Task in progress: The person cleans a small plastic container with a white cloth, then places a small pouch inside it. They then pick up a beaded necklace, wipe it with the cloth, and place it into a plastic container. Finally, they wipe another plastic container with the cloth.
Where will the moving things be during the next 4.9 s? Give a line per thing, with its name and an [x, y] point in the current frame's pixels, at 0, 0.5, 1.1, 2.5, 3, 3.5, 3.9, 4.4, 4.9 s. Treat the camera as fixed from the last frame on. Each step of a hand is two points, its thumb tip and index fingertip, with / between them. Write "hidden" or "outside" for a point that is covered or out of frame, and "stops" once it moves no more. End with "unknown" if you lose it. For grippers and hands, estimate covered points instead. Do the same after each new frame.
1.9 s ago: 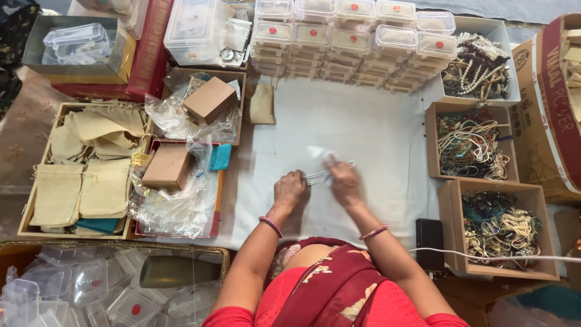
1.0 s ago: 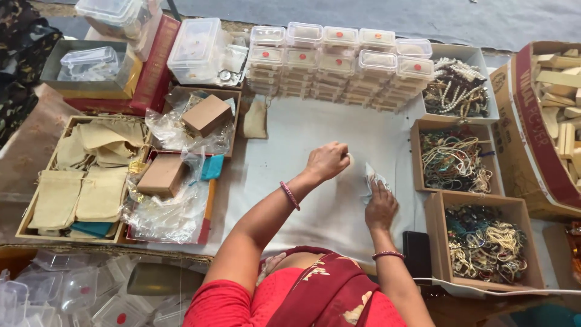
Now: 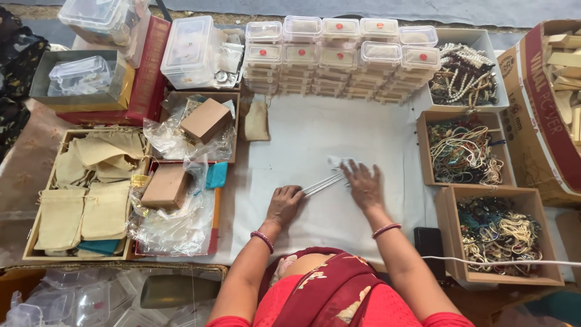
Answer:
white cloth: [340, 163] [385, 170] stops
white beaded necklace: [323, 184] [322, 180] [314, 183] [319, 185] [325, 179] [310, 175] [315, 192] [318, 193] [300, 194]
left hand: [301, 198]/[301, 194] [315, 180]/[313, 179] [297, 165]/[302, 165] [314, 171]/[321, 170] [324, 185]/[323, 184] [307, 168]/[308, 165] [316, 184]/[321, 187] [321, 191]/[322, 194] [305, 196]/[300, 195]
right hand: [357, 179]/[342, 162] [321, 187]/[320, 164] [323, 185]/[325, 184] [325, 182]/[325, 182] [336, 176]/[334, 171] [318, 189]/[321, 185] [321, 190]/[321, 185] [325, 188]/[316, 181] [307, 195]/[301, 187]

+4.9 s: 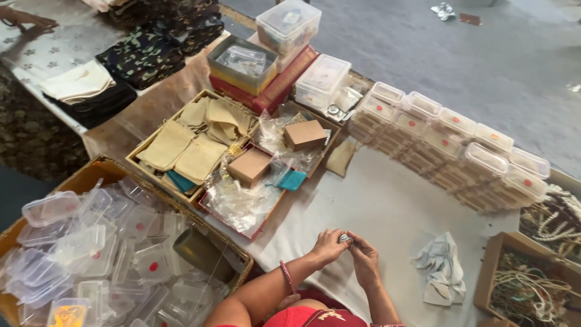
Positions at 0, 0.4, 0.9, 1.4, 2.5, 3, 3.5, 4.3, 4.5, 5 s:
white beaded necklace: [345, 238] [353, 231] [348, 237] [343, 242] hidden [367, 256] [380, 250] [370, 249] [377, 254] [372, 247]
small clear plastic bag: hidden hidden hidden hidden hidden [321, 204] [361, 233] [358, 241] [364, 249] [357, 245]
left hand: [350, 242]/[343, 239] [352, 237]/[345, 232] [344, 251]/[343, 247] [311, 223]/[311, 214] [250, 212]/[261, 196] [317, 200]/[318, 199] [349, 227]/[352, 210] [362, 238]/[357, 236] [362, 237]/[359, 236] [364, 273]/[363, 223]
right hand: [351, 243]/[349, 233] [358, 239]/[355, 232] [351, 244]/[342, 238] [356, 236]/[346, 232] [363, 262]/[357, 244] [373, 254]/[371, 247] [373, 242]/[378, 243] [357, 243]/[365, 246] [365, 248]/[369, 250] [360, 242]/[365, 245]

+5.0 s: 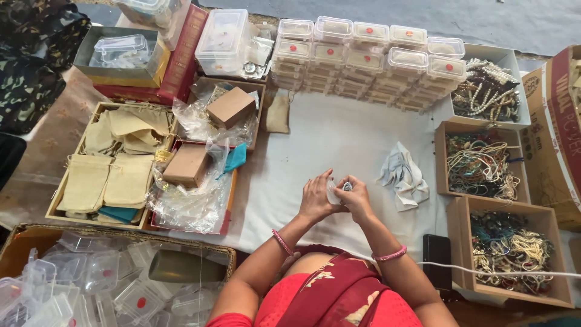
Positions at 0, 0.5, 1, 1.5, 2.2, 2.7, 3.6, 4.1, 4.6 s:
white cloth: [404, 176] [404, 176] [404, 176] [404, 176] [362, 162] [337, 182] [354, 187] [392, 175] [392, 175]
white beaded necklace: [347, 186] [332, 191] [333, 188] [337, 187] [326, 198] [326, 196] [327, 193] [332, 188] [331, 189]
left hand: [349, 214]/[330, 168] [340, 199]/[332, 181] [339, 197]/[334, 173] [344, 193]/[345, 169] [317, 189]/[312, 176] [320, 186]/[316, 176] [316, 187]/[308, 178] [289, 139]/[245, 126] [251, 130]/[242, 113]
right hand: [334, 187]/[341, 187] [335, 196]/[330, 184] [333, 195]/[329, 178] [355, 170]/[358, 163] [360, 176]/[356, 165] [350, 205]/[340, 195] [370, 193]/[365, 194] [332, 194]/[335, 177] [334, 189]/[339, 174]

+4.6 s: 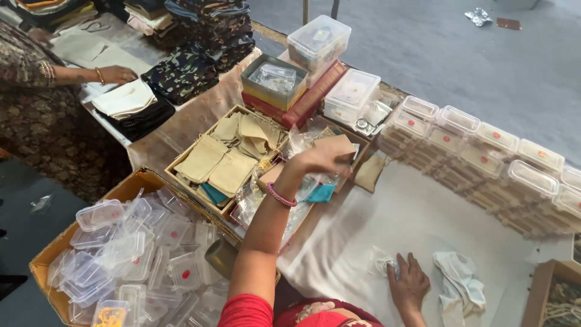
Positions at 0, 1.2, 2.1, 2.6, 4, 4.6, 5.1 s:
white beaded necklace: [385, 265] [385, 265] [399, 262] [408, 261] hidden hidden hidden
small clear plastic bag: [382, 263] [382, 263] [375, 254] [406, 260] hidden hidden hidden
beige drawstring pouch: hidden hidden [316, 145] [379, 226] [375, 224] [392, 230] [403, 244]
left hand: [344, 176]/[341, 158] [320, 149]/[309, 128] [330, 141]/[334, 131] [368, 227]/[366, 217] [385, 242]/[380, 241] [392, 243]/[391, 237] [401, 249]/[398, 240]
right hand: [389, 267]/[400, 255] [393, 267]/[404, 255] [370, 260]/[379, 243] [389, 276]/[386, 264] [389, 256]/[394, 253] [397, 250]/[406, 249] [408, 245]/[414, 247]

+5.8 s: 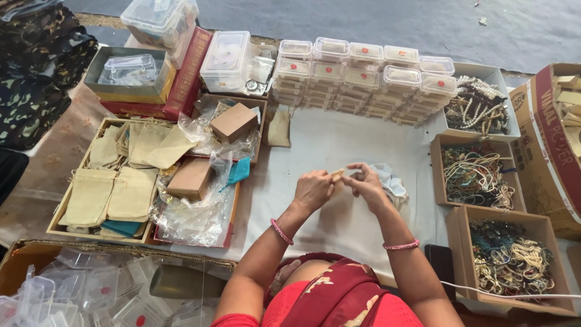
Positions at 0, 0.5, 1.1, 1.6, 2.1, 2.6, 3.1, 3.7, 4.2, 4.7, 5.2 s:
white cloth: [390, 183] [378, 180] [331, 182] [366, 188] [383, 157] [333, 166] [389, 176] stops
beige drawstring pouch: [339, 180] [341, 194] [350, 192] [338, 195] [342, 176] [328, 194] [331, 187] [338, 185] [337, 187] stops
left hand: [333, 185]/[330, 182] [339, 180]/[337, 180] [313, 193]/[316, 191] [322, 192]/[319, 190] [334, 194]/[338, 195] [324, 210]/[325, 207] [309, 193]/[310, 182] [323, 196]/[323, 193] [320, 199]/[316, 198] [325, 210]/[324, 206] [333, 216]/[337, 211]
right hand: [345, 176]/[349, 169] [381, 200]/[374, 186] [334, 207]/[323, 197] [374, 205]/[366, 201] [381, 178]/[380, 167] [345, 190]/[336, 176] [366, 194]/[372, 180] [340, 205]/[337, 202] [333, 214]/[335, 204] [337, 209]/[337, 206] [355, 218]/[357, 217]

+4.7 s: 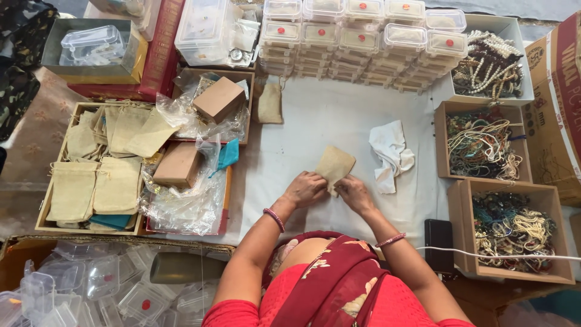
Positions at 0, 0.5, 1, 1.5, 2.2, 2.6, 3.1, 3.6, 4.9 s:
beige drawstring pouch: [334, 167] [336, 170] [336, 168] [333, 171] [336, 167] [336, 184] [344, 181] [344, 177] [353, 140]
left hand: [324, 191]/[323, 187] [332, 198]/[337, 192] [314, 190]/[311, 181] [314, 186]/[308, 178] [321, 182]/[319, 181] [322, 198]/[323, 192] [334, 181]/[341, 167] [334, 172]/[343, 157] [168, 259]/[154, 258]
right hand: [336, 189]/[336, 185] [355, 197]/[357, 195] [334, 185]/[338, 180] [336, 188]/[337, 186] [337, 196]/[336, 185] [345, 192]/[343, 192] [353, 178]/[352, 175] [351, 172]/[353, 166] [358, 138]/[350, 130]

